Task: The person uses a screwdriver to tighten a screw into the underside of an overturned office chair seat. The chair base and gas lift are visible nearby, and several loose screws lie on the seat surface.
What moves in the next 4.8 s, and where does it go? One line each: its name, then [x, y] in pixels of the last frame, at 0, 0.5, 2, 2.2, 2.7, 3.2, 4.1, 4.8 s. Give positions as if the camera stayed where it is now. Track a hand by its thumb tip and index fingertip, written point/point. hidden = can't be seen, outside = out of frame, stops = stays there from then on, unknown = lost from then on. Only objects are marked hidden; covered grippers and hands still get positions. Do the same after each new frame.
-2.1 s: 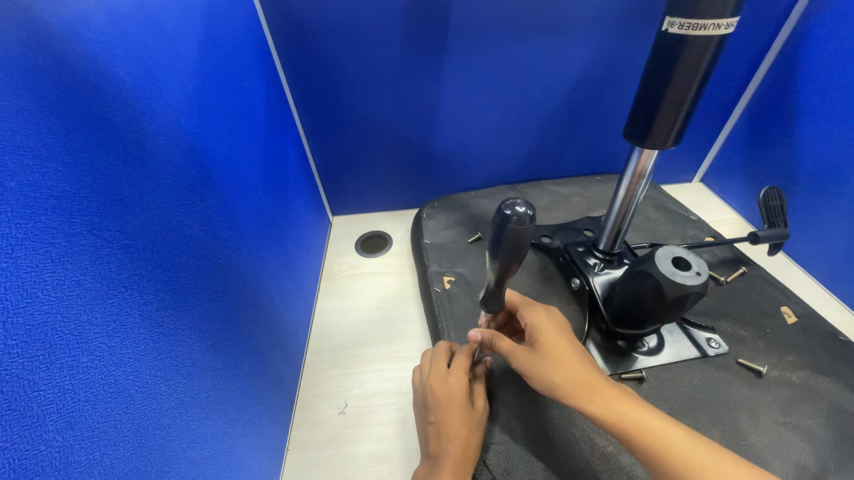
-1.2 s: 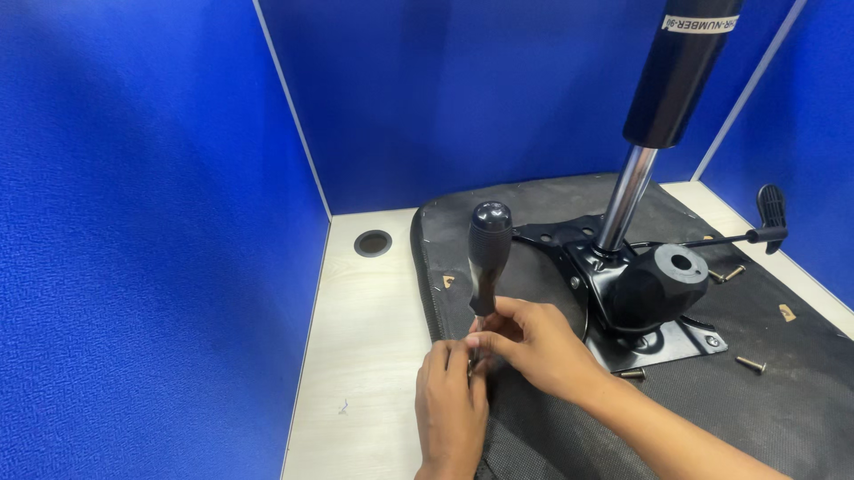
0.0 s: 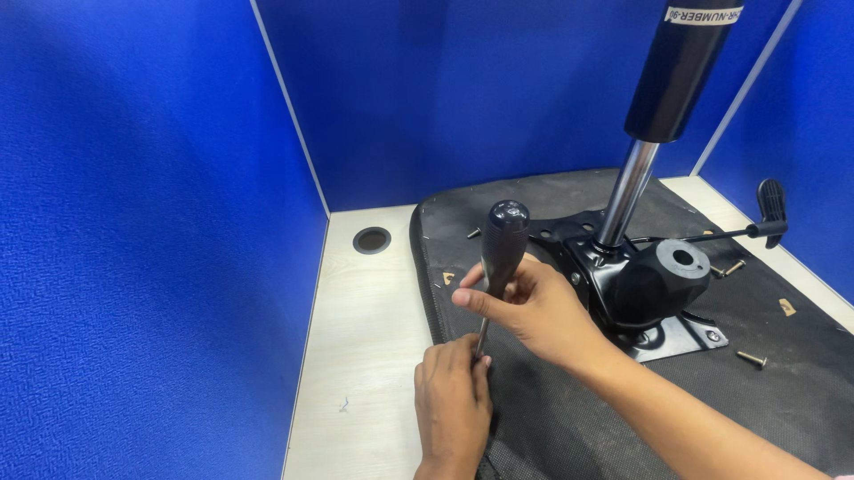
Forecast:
right hand: [459, 299]/[468, 295] [481, 303]/[465, 287] [468, 314]/[470, 282] [473, 300]/[467, 266] [470, 300]/[473, 281] [467, 306]/[468, 279] [461, 311]/[465, 290] [462, 311]/[478, 286]

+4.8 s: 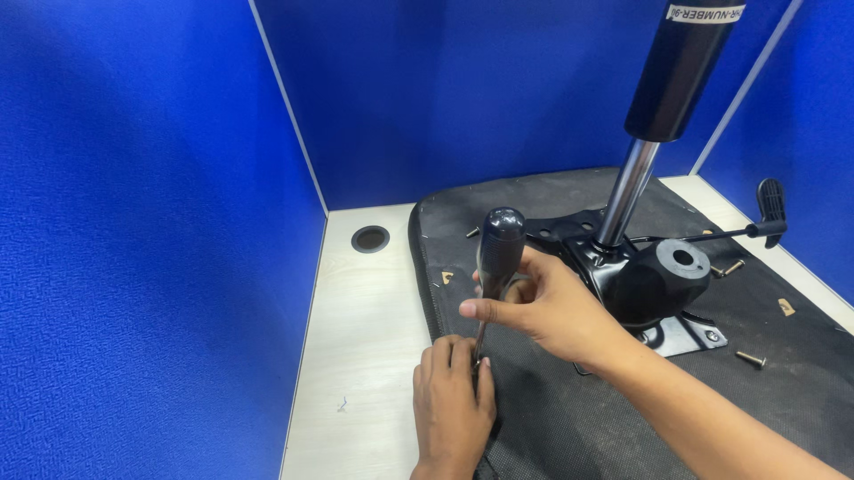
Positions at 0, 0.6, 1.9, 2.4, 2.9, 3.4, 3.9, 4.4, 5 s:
black-handled screwdriver: [495, 273] [484, 274] [504, 270] [502, 262] [506, 273] [495, 267] [509, 262] [480, 266] [484, 267]
left hand: [486, 359]/[473, 345] [474, 368]/[477, 348] [488, 359]/[474, 348] [480, 357]/[475, 345] [486, 355]/[476, 348] [478, 365]/[474, 344] [517, 330]/[488, 309] [490, 319]/[468, 273] [500, 282]/[473, 263]
right hand: [463, 312]/[479, 286] [476, 314]/[470, 287] [477, 310]/[483, 300] [491, 294]/[482, 269] [478, 305]/[491, 295] [486, 301]/[479, 266] [478, 296]/[496, 282] [486, 311]/[482, 289] [484, 356]/[476, 328]

